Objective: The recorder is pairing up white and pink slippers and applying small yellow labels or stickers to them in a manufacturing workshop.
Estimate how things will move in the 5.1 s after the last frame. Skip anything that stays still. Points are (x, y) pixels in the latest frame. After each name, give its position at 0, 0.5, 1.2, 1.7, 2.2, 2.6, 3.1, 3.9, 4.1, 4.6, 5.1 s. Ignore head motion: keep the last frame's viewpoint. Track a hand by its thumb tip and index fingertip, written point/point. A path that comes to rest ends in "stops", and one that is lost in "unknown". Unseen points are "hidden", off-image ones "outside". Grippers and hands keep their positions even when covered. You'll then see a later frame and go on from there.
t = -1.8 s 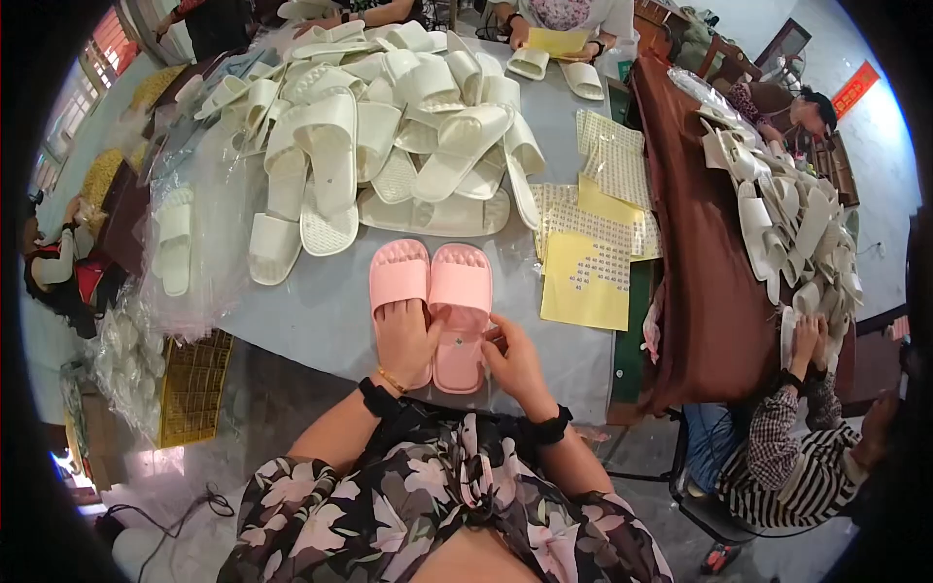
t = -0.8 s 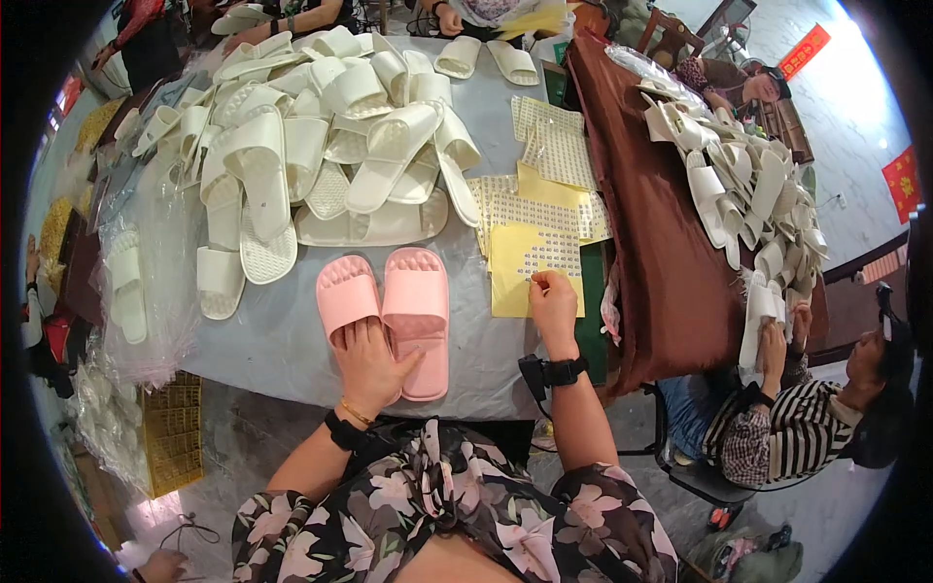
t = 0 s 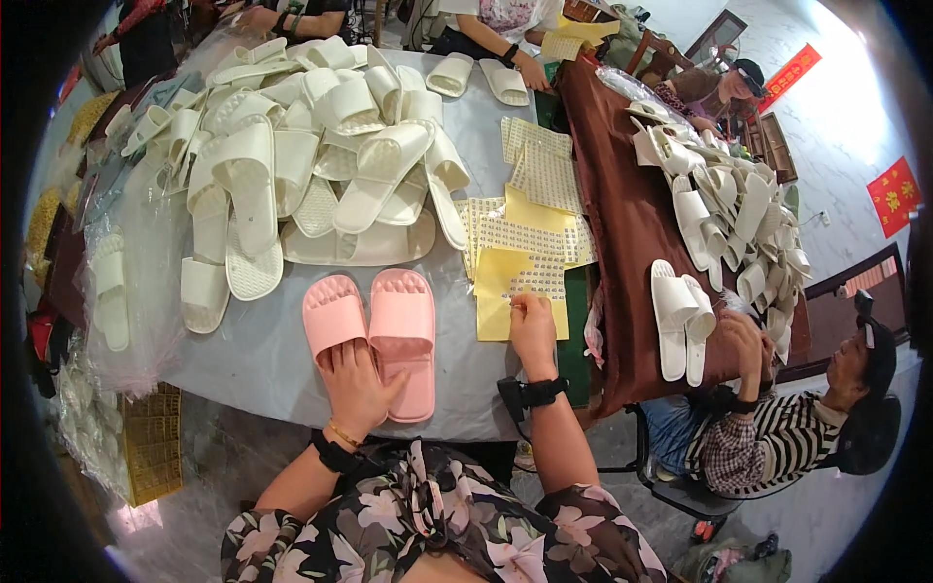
pink slipper: (338, 332) (338, 332) (338, 332) (338, 332) (338, 332) (338, 332) (338, 332) (344, 326) (345, 326) (279, 169) (246, 102)
pink slipper: (402, 340) (402, 340) (402, 340) (402, 340) (402, 340) (402, 340) (402, 340) (407, 339) (402, 353) (338, 209) (272, 110)
small label sticker: hidden hidden (519, 313) (408, 370) (408, 371) (411, 371) (410, 369) (408, 365) hidden hidden hidden
left hand: (403, 375)/(361, 336) (403, 374)/(362, 335) (404, 373)/(364, 339) (394, 371)/(364, 333) (394, 371)/(365, 334) (401, 370)/(366, 334) (405, 363)/(362, 330) (387, 344)/(368, 330) (380, 349)/(370, 339) (295, 200)/(293, 186) (335, 317)/(327, 288)
right hand: (517, 307)/(517, 302) (520, 309)/(521, 301) (518, 320)/(519, 309) (427, 377)/(415, 371) (421, 376)/(414, 370) (419, 382)/(414, 368) (440, 373)/(433, 365) (439, 369)/(433, 362) (442, 369)/(434, 364) (445, 372)/(437, 367) (623, 341)/(620, 334)

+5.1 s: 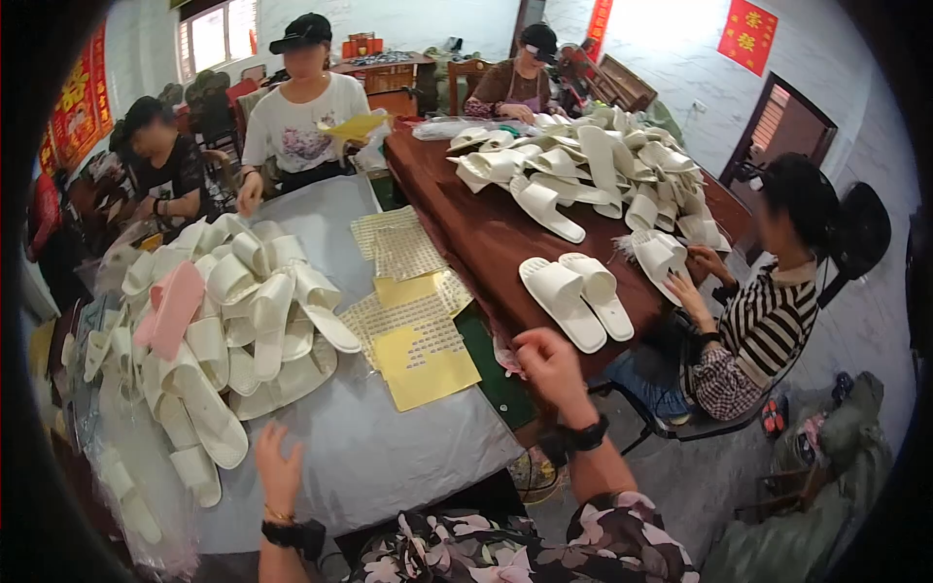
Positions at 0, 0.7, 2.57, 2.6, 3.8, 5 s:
white slipper: (561, 303) (465, 375) (306, 461) stops
white slipper: (598, 294) (490, 337) (353, 437) stops
left hand: (297, 449)/(281, 430) (362, 484)/(351, 469) (379, 467)/(324, 451) stops
right hand: (522, 350)/(518, 346) (497, 353)/(498, 349) (439, 361)/(437, 353) (438, 363)/(436, 355) (439, 369)/(437, 361) (438, 374)/(438, 357)

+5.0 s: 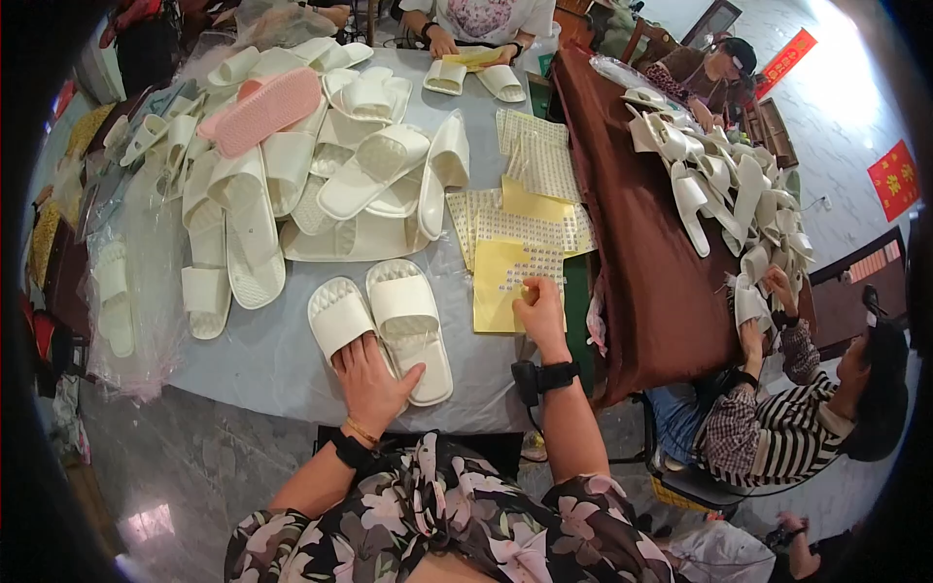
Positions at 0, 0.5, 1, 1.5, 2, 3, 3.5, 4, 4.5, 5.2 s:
white slipper: (345, 334) (345, 334) (345, 334) (345, 334) (345, 334) (345, 334) (346, 347) (342, 345) (201, 309) (199, 322)
white slipper: (410, 329) (410, 329) (410, 329) (410, 329) (410, 329) (410, 329) (409, 337) (404, 354) (276, 302) (272, 311)
small label sticker: (523, 287) (439, 359) (425, 366) hidden hidden (418, 359) (410, 355) hidden hidden hidden
left hand: (417, 369)/(365, 329) (412, 360)/(370, 328) (412, 360)/(370, 327) (418, 366)/(368, 327) (414, 357)/(367, 327) (395, 335)/(360, 326) (387, 344)/(371, 338) (386, 336)/(376, 313) (274, 349)/(269, 325) (262, 337)/(271, 320)
right hand: (518, 301)/(527, 284) (455, 360)/(448, 355) (436, 370)/(428, 366) (447, 362)/(441, 350) (458, 358)/(451, 347) (456, 355)/(449, 345) (454, 371)/(443, 356) (455, 371)/(444, 360) stops

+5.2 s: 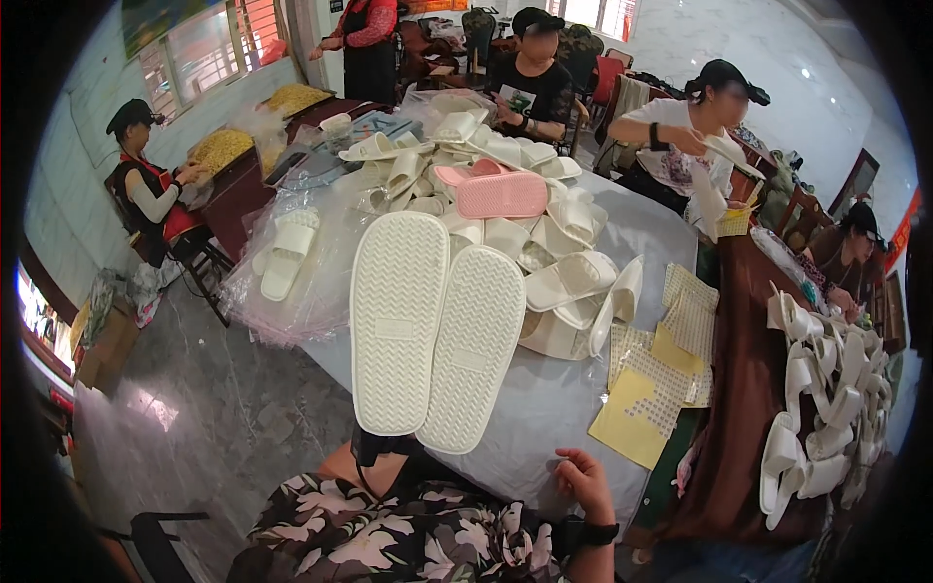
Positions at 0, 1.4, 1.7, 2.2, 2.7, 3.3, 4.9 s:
white slipper: (398, 324) (518, 409) stops
white slipper: (471, 348) (565, 438) stops
left hand: (437, 363)/(448, 354) (516, 433)/(513, 428) (485, 450)/(497, 441) (514, 462)/(530, 462) (514, 482)/(530, 477) (504, 469)/(512, 472) (565, 498)/(574, 501)
right hand: (562, 463)/(557, 455) (567, 445)/(567, 436) (500, 491)/(476, 470) (493, 510)/(459, 491) (513, 519)/(478, 493) (523, 523)/(480, 493) (461, 493)/(453, 468)

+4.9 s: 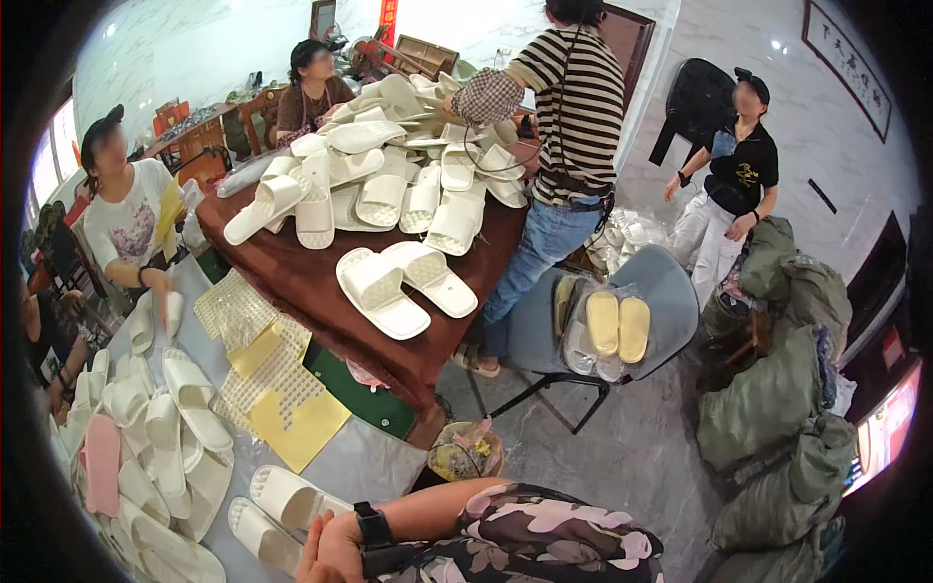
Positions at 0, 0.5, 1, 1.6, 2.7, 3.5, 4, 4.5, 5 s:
white slipper: (268, 538) (268, 538) (268, 538) (268, 538) (242, 549) (131, 476) stops
white slipper: (297, 501) (297, 501) (297, 501) (297, 501) (277, 552) (179, 501) stops
white slipper: (380, 293) (380, 293) (380, 293) (380, 293) (380, 293) (380, 293) (377, 287) (299, 457) (295, 547)
white slipper: (430, 278) (430, 278) (430, 278) (430, 278) (430, 278) (430, 278) (407, 265) (296, 419) (309, 497)
left hand: (325, 550)/(342, 529) (323, 533)/(329, 505) (327, 525)/(323, 487) (351, 563)/(327, 519) (262, 548)/(260, 553) (178, 493)/(157, 487) (234, 531)/(209, 518) (297, 540)/(273, 520) (300, 566)/(277, 553)
right hand: outside outside outside outside (321, 493)/(320, 495) (403, 306)/(399, 299) (386, 292)/(390, 272) (322, 451)/(298, 421) (323, 503)/(305, 492)

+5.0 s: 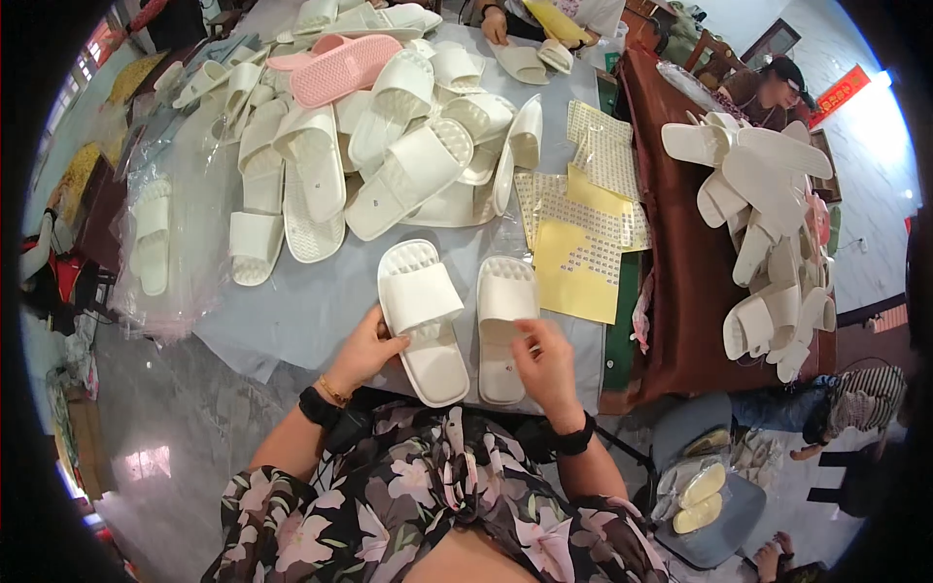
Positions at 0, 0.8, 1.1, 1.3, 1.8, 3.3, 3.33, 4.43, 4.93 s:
white slipper: (423, 321) (414, 325) (414, 291) (404, 291) (407, 271) (415, 284) stops
white slipper: (507, 326) (482, 327) (472, 322) (468, 324) (453, 309) (488, 299) stops
small label sticker: hidden hidden hidden hidden hidden hidden hidden (562, 271) (493, 335)
left hand: (409, 338)/(404, 303) (424, 351)/(414, 335) (444, 333)/(424, 312) (443, 332)/(422, 317) (426, 296)/(417, 296) (456, 329)/(458, 309) (459, 335)/(463, 310) (475, 363)/(488, 338) (475, 364)/(480, 341)
right hand: (513, 346)/(517, 323) (510, 341)/(518, 317) (497, 343)/(506, 318) (494, 344)/(503, 317) (507, 337)/(508, 315) (492, 339)/(510, 305) (492, 340)/(508, 305) (569, 275)/(569, 271) (501, 337)/(502, 330)

